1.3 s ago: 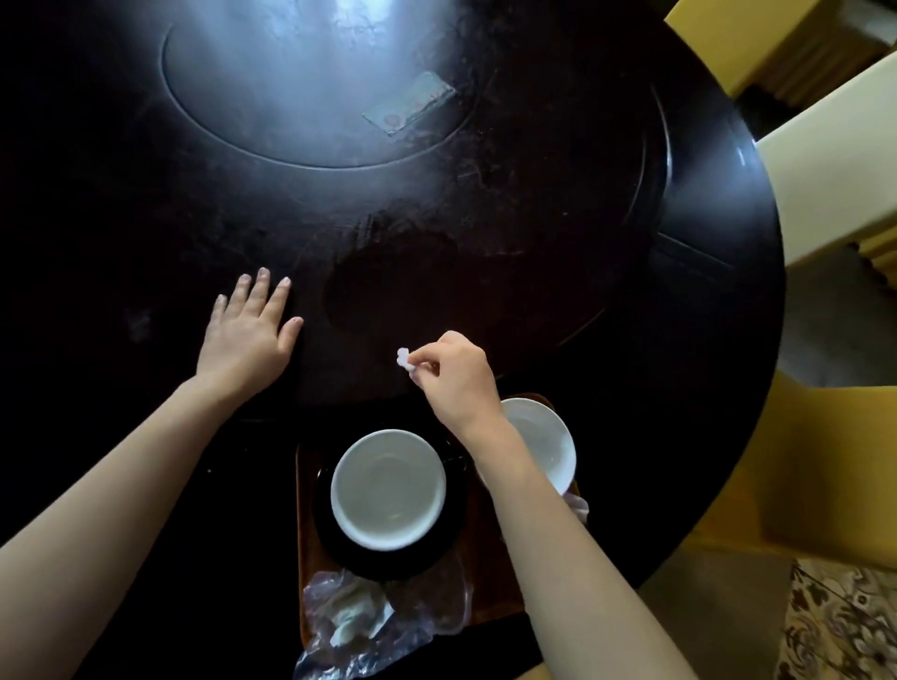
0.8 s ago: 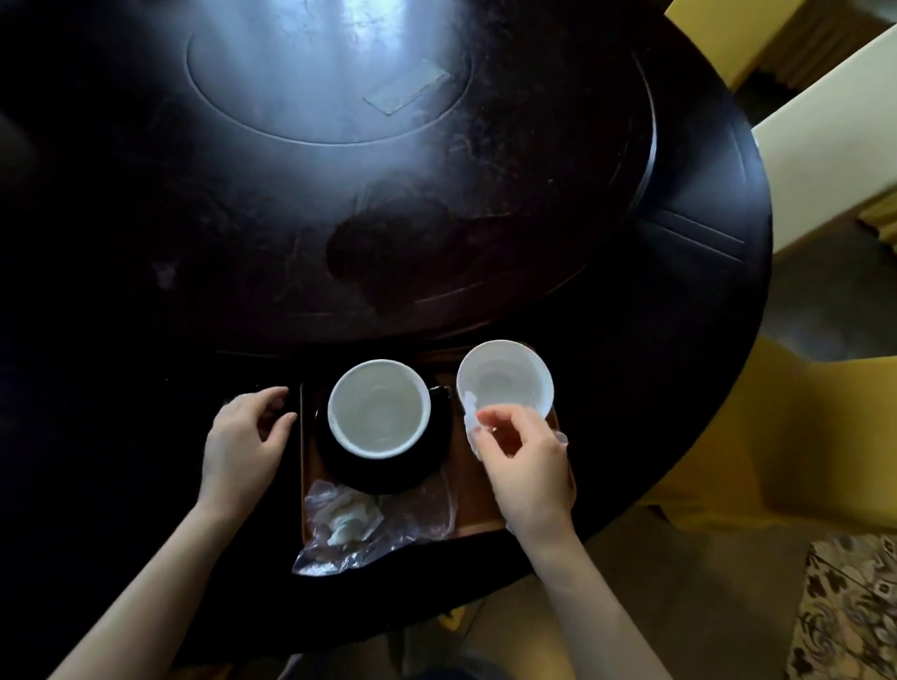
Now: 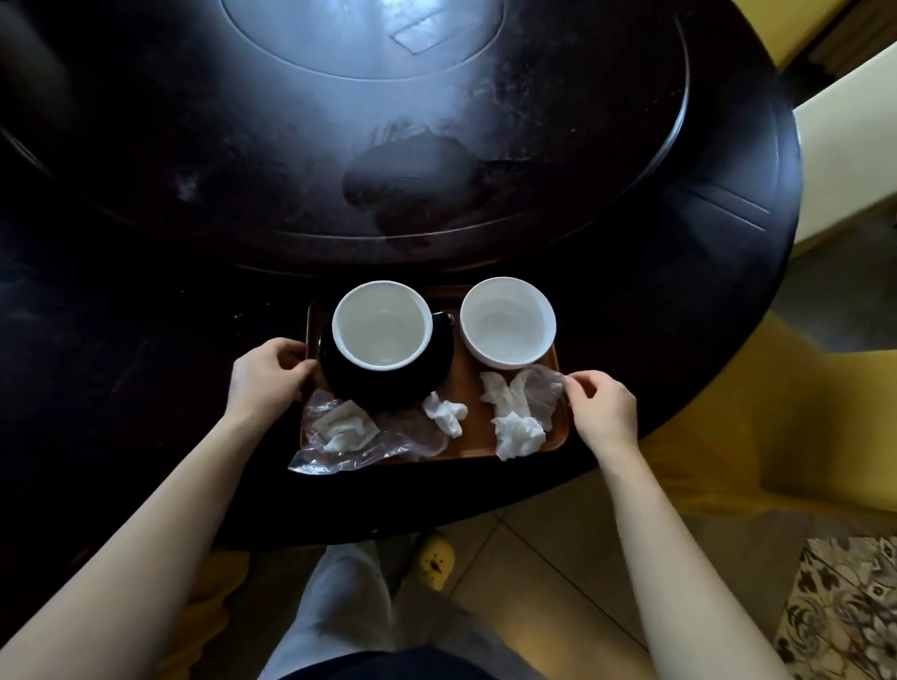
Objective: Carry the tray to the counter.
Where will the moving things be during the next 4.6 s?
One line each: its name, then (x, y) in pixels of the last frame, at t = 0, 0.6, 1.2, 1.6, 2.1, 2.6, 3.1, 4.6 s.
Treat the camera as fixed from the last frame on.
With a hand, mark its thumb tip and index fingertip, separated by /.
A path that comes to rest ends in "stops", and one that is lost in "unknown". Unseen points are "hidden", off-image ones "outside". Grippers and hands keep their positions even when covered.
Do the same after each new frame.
small crumpled white tissue: (444, 414) (441, 420) (408, 461) (407, 462) (408, 464) (415, 460) (423, 444) outside
brown serving tray with dishes: (437, 376) (439, 383) (418, 424) (414, 427) (411, 430) (411, 418) (416, 399) outside
left hand: (312, 360)/(309, 349) (313, 363)/(307, 351) (309, 362)/(309, 344) (309, 370)/(314, 338) (304, 363)/(316, 336) (292, 337)/(317, 333) (286, 310)/(314, 321) outside
right hand: (572, 376)/(572, 375) (565, 399)/(564, 398) (537, 489)/(542, 489) (531, 473)/(525, 487) (533, 476)/(526, 474) (530, 457)/(519, 461) (560, 423)/(532, 436) unknown

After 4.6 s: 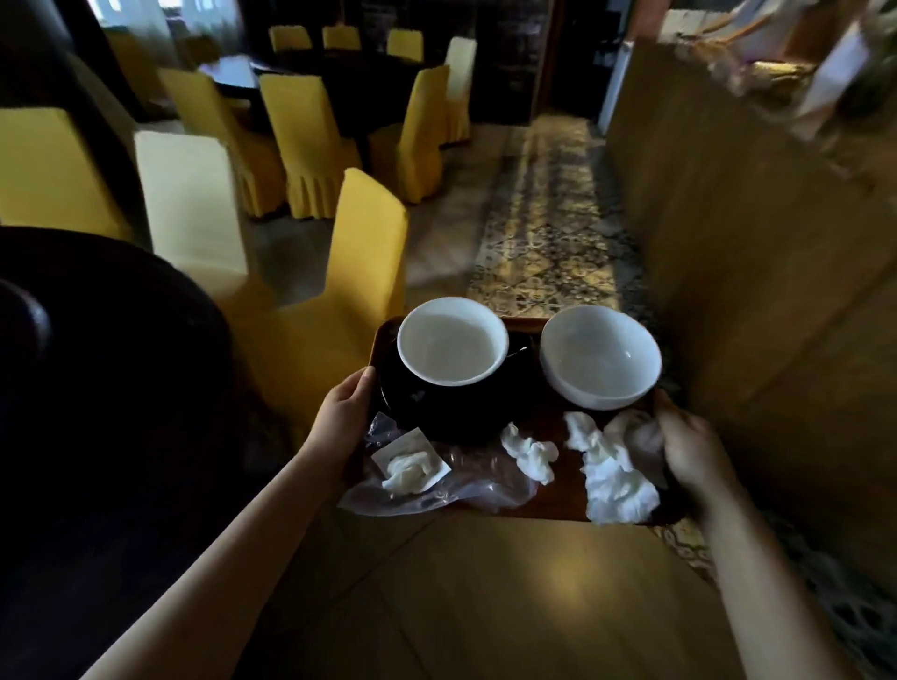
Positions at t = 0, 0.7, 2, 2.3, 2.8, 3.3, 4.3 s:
small crumpled white tissue: (530, 454) outside outside outside outside outside outside
brown serving tray with dishes: (519, 421) outside outside outside outside outside outside
left hand: (376, 364)/(402, 370) (762, 331)/(777, 357) outside outside outside outside outside
right hand: (651, 388)/(630, 419) outside outside outside outside outside outside

